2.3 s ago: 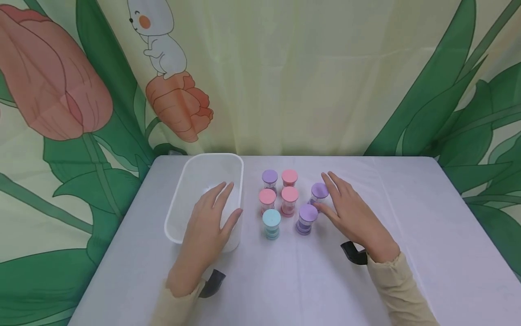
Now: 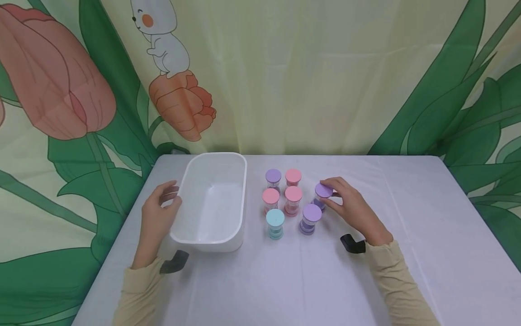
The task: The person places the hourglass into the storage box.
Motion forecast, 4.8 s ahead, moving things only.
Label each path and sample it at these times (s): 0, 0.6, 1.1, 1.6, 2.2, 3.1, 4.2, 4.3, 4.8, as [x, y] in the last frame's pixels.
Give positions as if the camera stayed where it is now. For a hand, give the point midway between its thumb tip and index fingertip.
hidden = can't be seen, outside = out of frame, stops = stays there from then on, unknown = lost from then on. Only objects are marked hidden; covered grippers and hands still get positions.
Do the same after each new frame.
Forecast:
purple hourglass: [322, 196] [322, 196] [322, 196] [322, 189] [321, 179] [312, 170] [277, 157] [273, 156] [252, 155]
right hand: [325, 194] [325, 194] [325, 194] [327, 185] [328, 176] [315, 166] [280, 153] [275, 153] [253, 151]

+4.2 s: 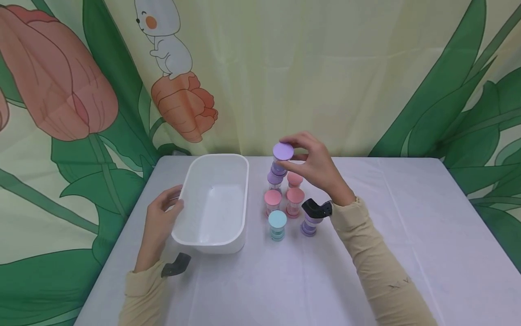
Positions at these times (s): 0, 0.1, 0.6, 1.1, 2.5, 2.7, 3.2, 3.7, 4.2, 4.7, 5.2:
purple hourglass: [281, 159] [276, 158] [256, 157] [240, 158] [219, 166] [217, 167] [213, 171] [215, 176] [215, 180] stops
right hand: [283, 155] [278, 155] [257, 152] [237, 153] [213, 159] [212, 161] [207, 164] [209, 169] [211, 173] stops

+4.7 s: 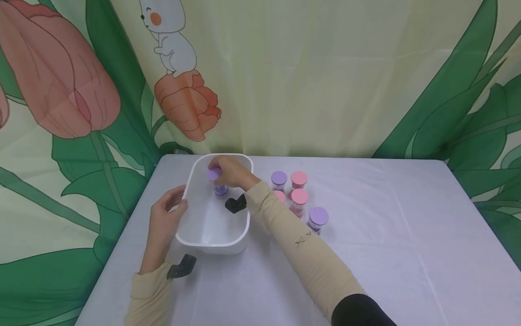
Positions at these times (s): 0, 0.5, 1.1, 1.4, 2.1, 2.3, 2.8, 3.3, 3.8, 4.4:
right hand: [213, 176] [213, 177] [211, 168] [213, 164] [238, 158] [246, 158] [266, 163] [282, 168] [294, 171] [298, 176]

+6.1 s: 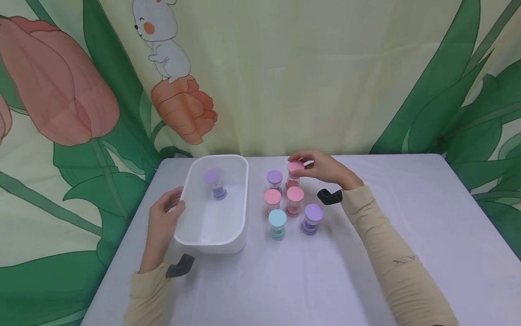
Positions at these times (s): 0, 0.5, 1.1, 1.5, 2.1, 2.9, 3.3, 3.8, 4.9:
pink hourglass: [294, 176] [289, 170] [286, 160] [285, 155] [274, 152] [261, 149] [253, 146] [239, 152] [227, 168]
right hand: [294, 169] [290, 163] [286, 154] [283, 149] [273, 146] [257, 145] [250, 142] [236, 146] [221, 162]

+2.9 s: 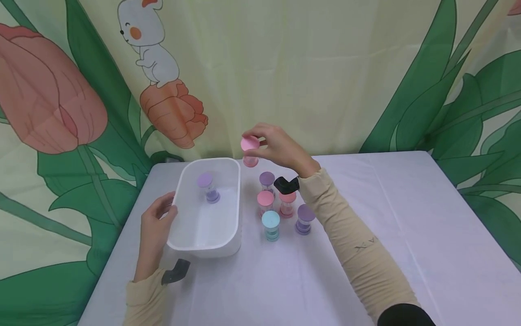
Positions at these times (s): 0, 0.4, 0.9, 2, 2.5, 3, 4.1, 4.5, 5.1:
pink hourglass: [251, 151] [243, 148] [230, 155] [218, 171] [216, 176] [219, 181] [221, 185] stops
right hand: [247, 147] [240, 145] [227, 149] [212, 166] [210, 171] [213, 174] [214, 183] stops

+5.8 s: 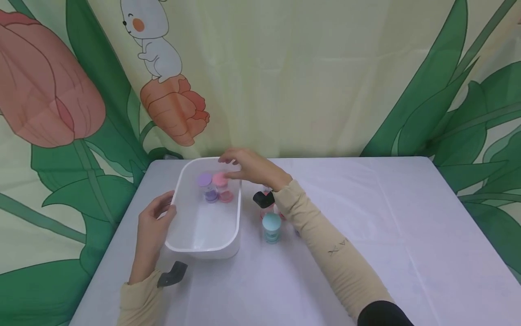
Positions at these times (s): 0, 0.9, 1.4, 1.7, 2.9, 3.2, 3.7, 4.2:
purple hourglass: [271, 180] [271, 180] [271, 180] [271, 180] [268, 184] [264, 177] [258, 170] [247, 164]
right hand: [224, 170] [255, 171] [266, 177] [268, 180] [266, 177] [263, 170] [258, 161] [247, 151]

